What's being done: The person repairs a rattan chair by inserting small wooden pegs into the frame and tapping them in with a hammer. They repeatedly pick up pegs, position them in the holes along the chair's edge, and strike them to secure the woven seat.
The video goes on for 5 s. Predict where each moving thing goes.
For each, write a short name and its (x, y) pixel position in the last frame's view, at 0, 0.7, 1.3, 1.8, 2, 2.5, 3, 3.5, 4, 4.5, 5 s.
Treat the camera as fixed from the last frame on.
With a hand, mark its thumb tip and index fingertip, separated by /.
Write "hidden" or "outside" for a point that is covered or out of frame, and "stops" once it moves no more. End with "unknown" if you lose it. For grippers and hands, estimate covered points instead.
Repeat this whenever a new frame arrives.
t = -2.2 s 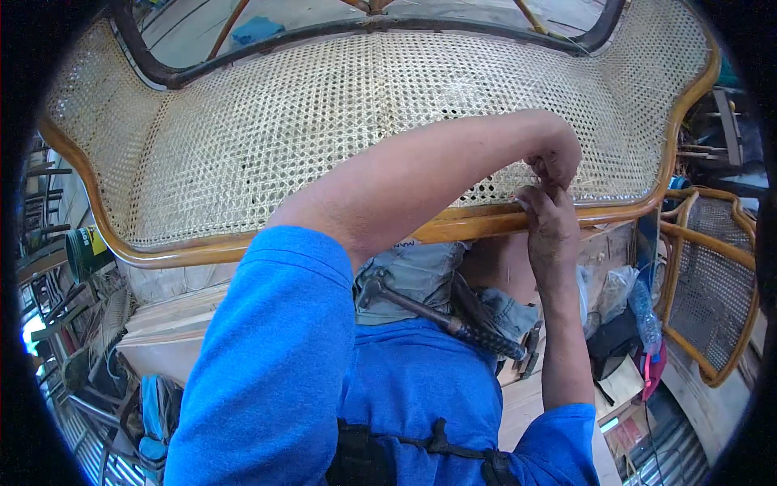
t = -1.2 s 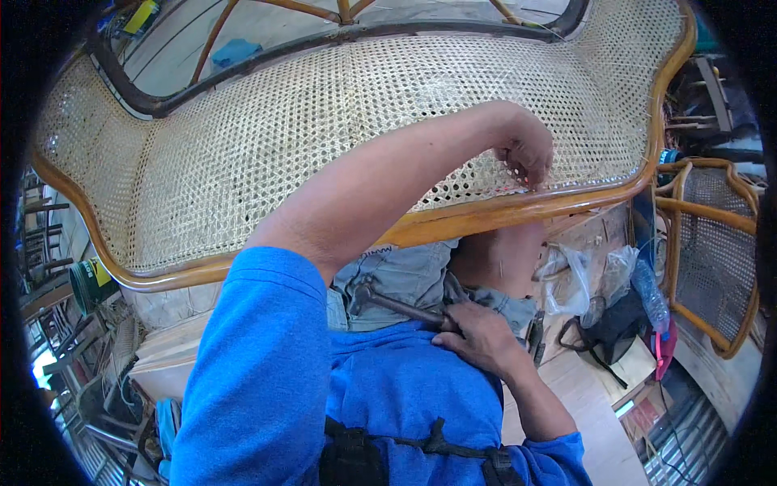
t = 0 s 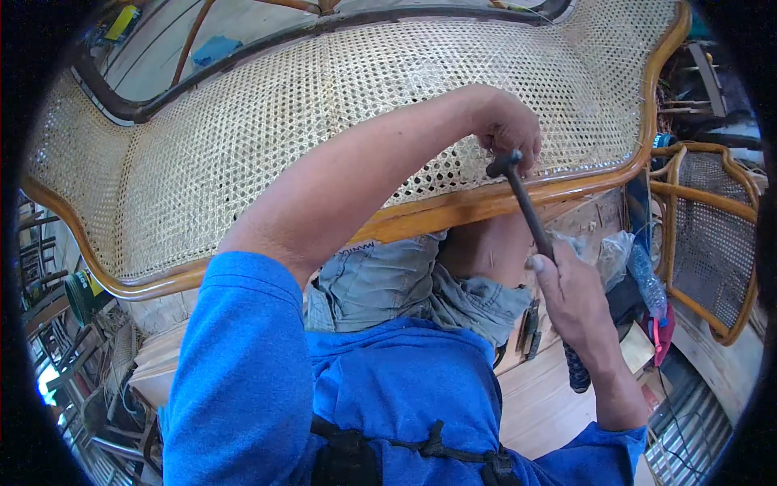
hammer with black wrapped grip: (544, 249) (539, 246) (431, 311) stops
bunch of small wooden pegs: hidden hidden (491, 195) (491, 240) (472, 236) (480, 242) (488, 248) stops
left hand: (527, 180)/(521, 173) (524, 178)/(516, 175) (503, 193)/(504, 197) (494, 233)/(498, 226) (484, 192)/(489, 223) (477, 199)/(493, 244) (495, 241)/(503, 246) (495, 249)/(498, 253) (496, 244)/(498, 248) (491, 239)/(497, 236) (495, 241)/(495, 247)
right hand: (539, 259)/(550, 259) (529, 259)/(543, 258) (472, 267)/(467, 254) (488, 246)/(482, 241) (486, 253)/(487, 245) (469, 263)/(482, 248) (497, 254)/(505, 246) (507, 255)/(511, 249) (506, 249)/(505, 241) (521, 247)/(516, 247) (511, 251)/(510, 245)

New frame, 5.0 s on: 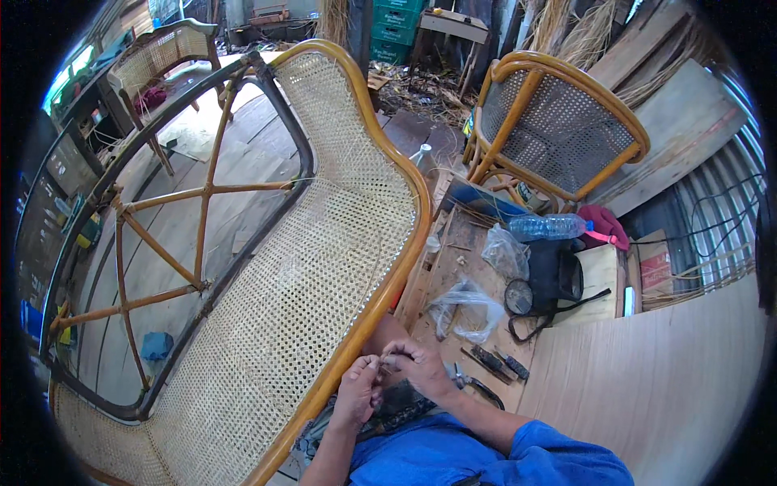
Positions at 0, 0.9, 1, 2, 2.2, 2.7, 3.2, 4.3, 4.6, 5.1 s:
left hand: (375, 362)/(380, 364) (384, 369)/(383, 369) (376, 362)/(376, 363) (357, 308)/(354, 304) (362, 308)/(359, 306) (356, 305)/(356, 303) (357, 307)/(353, 307) (368, 302)/(365, 303) (369, 306)/(369, 302) (367, 307)/(363, 303)
right hand: (390, 357)/(387, 354) (390, 358)/(384, 363) (386, 358)/(382, 359) (352, 333)/(349, 329) (353, 332)/(348, 328) (348, 331)/(343, 326) (347, 331)/(340, 326) (359, 332)/(349, 330) (358, 334)/(349, 333) (349, 339)/(342, 337)

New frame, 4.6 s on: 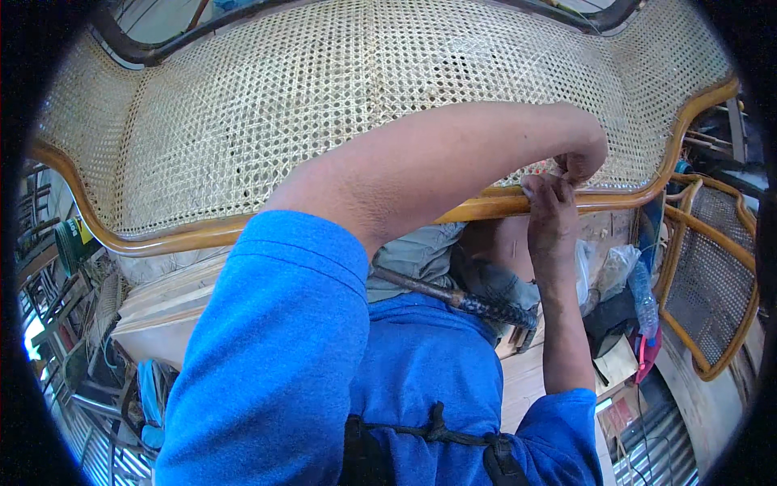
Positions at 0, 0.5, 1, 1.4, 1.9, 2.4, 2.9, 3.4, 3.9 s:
hammer with black wrapped grip: (447, 295) (447, 295) (513, 314) (563, 263) (550, 263) (541, 269) (455, 309) stops
bunch of small wooden pegs: hidden hidden hidden hidden hidden hidden (514, 200) (503, 236) (494, 237)
left hand: (556, 182)/(553, 176) (556, 181)/(553, 171) (549, 184)/(551, 173) (549, 188)/(551, 177) (551, 187)/(550, 177) (554, 190)/(551, 179) (544, 159)/(554, 173) (519, 220)/(530, 206) (504, 211)/(522, 213)
right hand: (533, 194)/(529, 182) (531, 193)/(528, 181) (505, 320)/(509, 300) (552, 264)/(552, 267) (539, 264)/(546, 261) (523, 269)/(532, 262) (507, 263)/(508, 257) (523, 253)/(532, 244) (525, 244)/(528, 234)

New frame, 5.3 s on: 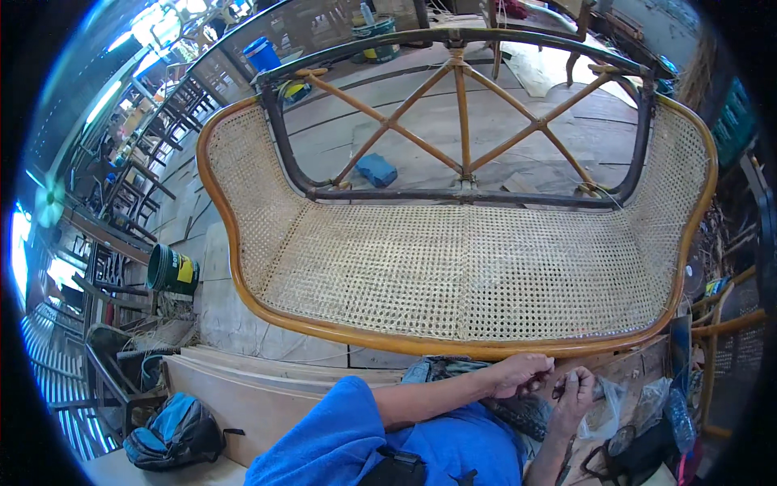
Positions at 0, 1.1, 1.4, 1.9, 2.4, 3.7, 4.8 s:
left hand: (553, 359)/(550, 374) outside outside outside outside/(543, 483) (571, 349)/(561, 343) (575, 334)/(576, 332)
right hand: (574, 374)/(571, 373) (562, 381)/(564, 377) (548, 379)/(548, 375) (548, 385)/(543, 382) (544, 380)/(540, 379) (558, 394)/(559, 390) (558, 344)/(557, 337)

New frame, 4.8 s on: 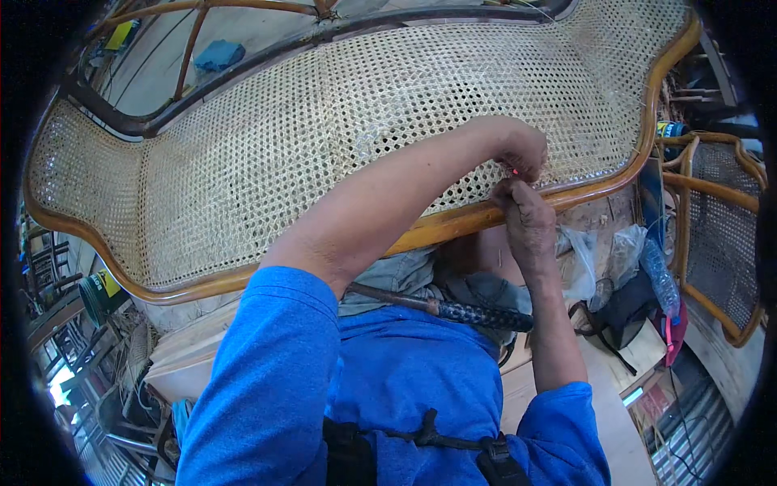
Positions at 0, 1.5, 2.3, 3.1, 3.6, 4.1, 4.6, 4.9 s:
hammer with black wrapped grip: (429, 306) (429, 306) (480, 312) (545, 265) (525, 276) (524, 277) (515, 275) (513, 275)
left hand: (523, 181)/(522, 177) (541, 195)/(535, 194) (528, 186)/(530, 179) (531, 190)/(528, 182) (537, 183)/(530, 179) (490, 273)/(480, 287) (491, 265)/(483, 275) (486, 264)/(479, 275)
right hand: (503, 201)/(499, 192) (507, 207)/(499, 196) (481, 335)/(491, 318) (527, 295)/(542, 274) (518, 292)/(527, 279) (515, 281)/(522, 278) (508, 273)/(514, 271) (506, 273)/(512, 271)

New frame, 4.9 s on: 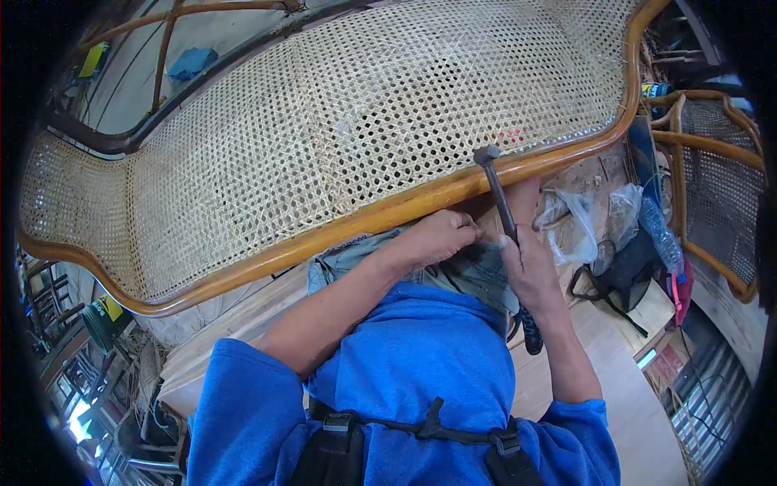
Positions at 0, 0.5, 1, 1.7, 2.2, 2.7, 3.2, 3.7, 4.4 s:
hammer with black wrapped grip: (512, 241) (505, 242) (513, 238) (433, 282) stops
bunch of small wooden pegs: hidden hidden hidden hidden (456, 216) (479, 208) hidden hidden (502, 225)
left hand: (483, 233)/(477, 245) (480, 235)/(477, 241) (483, 236)/(476, 248) (474, 245)/(476, 267) (440, 167)/(479, 186) (474, 184)/(492, 183) (485, 192)/(498, 199) (501, 215)/(503, 227) (492, 217)/(498, 231)
right hand: (505, 239)/(511, 237) (498, 242)/(507, 240) (504, 239)/(510, 242) (433, 287)/(436, 273) (473, 228)/(480, 208) (501, 201)/(500, 198) (505, 207)/(507, 198) (513, 210)/(512, 212) (514, 212)/(506, 207)

